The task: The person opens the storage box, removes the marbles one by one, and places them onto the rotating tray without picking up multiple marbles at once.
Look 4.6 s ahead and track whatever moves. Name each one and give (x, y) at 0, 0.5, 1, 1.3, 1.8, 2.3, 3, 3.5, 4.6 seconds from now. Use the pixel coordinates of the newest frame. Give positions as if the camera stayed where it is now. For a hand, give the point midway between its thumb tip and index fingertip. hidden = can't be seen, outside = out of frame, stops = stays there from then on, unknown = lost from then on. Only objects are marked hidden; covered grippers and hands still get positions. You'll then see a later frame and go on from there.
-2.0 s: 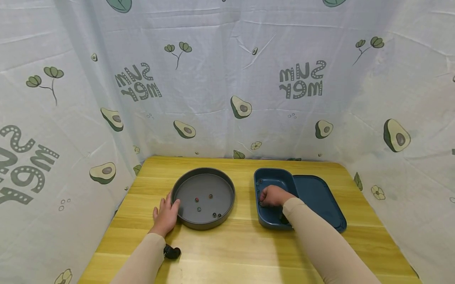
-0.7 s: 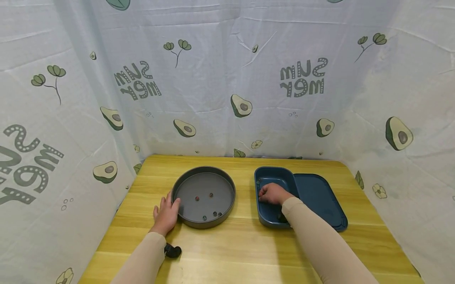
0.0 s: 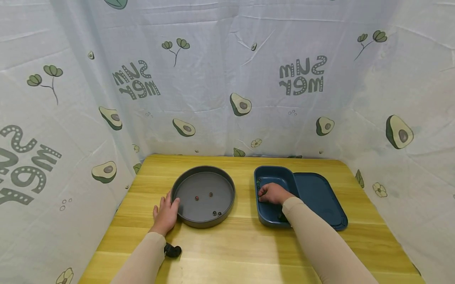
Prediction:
green glass marble: hidden hidden hidden hidden (267, 193) (252, 177) (208, 209) stops
right hand: (268, 201) (268, 200) (268, 200) (268, 200) (270, 199) (255, 182) (253, 183) (274, 209) (269, 206)

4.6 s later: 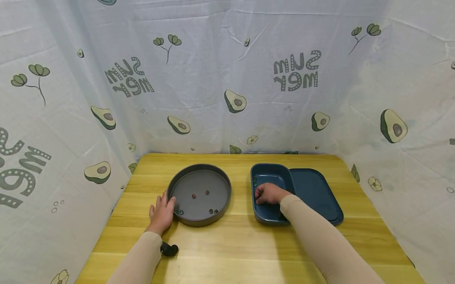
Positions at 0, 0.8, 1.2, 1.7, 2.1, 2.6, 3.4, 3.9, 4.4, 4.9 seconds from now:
dark glass marble: hidden hidden hidden (257, 198) (257, 196) (248, 187) (225, 184) (216, 185) (210, 187) (205, 192)
right hand: (266, 203) (265, 203) (266, 203) (266, 202) (268, 198) (261, 186) (239, 184) (231, 186) (224, 188) (220, 193)

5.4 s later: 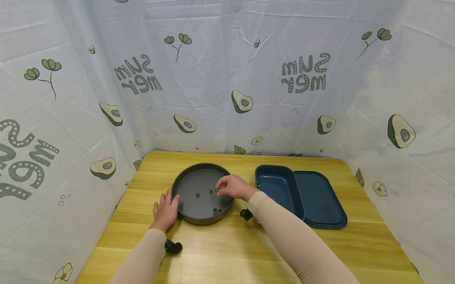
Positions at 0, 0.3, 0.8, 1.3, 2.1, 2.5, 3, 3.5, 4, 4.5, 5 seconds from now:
dark glass marble: (217, 190) (209, 210) (209, 210) (209, 210) hidden hidden hidden hidden hidden hidden hidden
right hand: (225, 194) (225, 194) (236, 178) (266, 171) (271, 189) stops

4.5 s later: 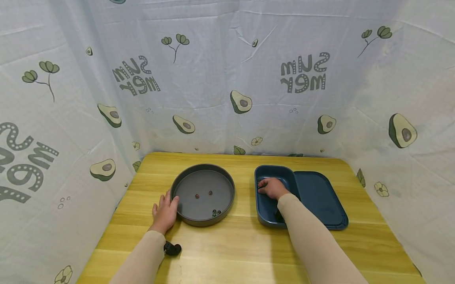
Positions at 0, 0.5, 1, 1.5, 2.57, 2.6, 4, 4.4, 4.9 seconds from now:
dark green glass marble: (259, 187) (259, 187) (259, 187) (259, 187) (259, 188) (259, 188) (254, 173) (237, 174) (214, 183)
right hand: (267, 191) (267, 191) (268, 191) (267, 191) (268, 192) (268, 192) (263, 176) (246, 176) (223, 185)

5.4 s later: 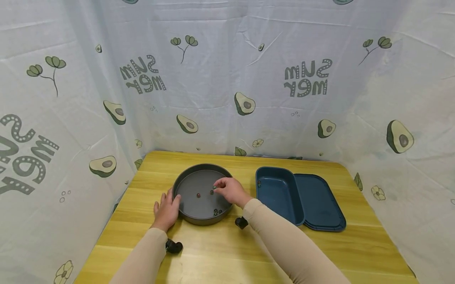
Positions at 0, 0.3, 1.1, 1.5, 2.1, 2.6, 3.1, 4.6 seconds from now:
dark green glass marble: (214, 187) (214, 190) (215, 191) (218, 191) (219, 193) (209, 201) stops
right hand: (221, 190) (221, 193) (221, 195) (222, 196) (222, 196) (221, 196) (221, 195) (272, 187)

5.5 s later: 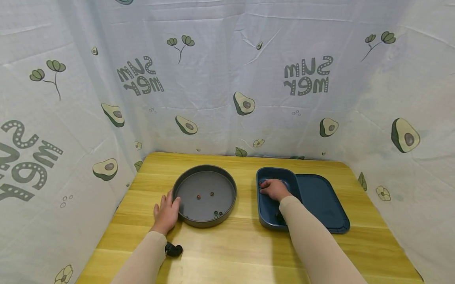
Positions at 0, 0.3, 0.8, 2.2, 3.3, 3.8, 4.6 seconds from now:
dark amber glass marble: (260, 187) (260, 188) (260, 188) (260, 189) (260, 188) (261, 186) (258, 176)
right hand: (269, 192) (269, 192) (269, 193) (268, 192) (270, 191) (271, 187) (266, 178)

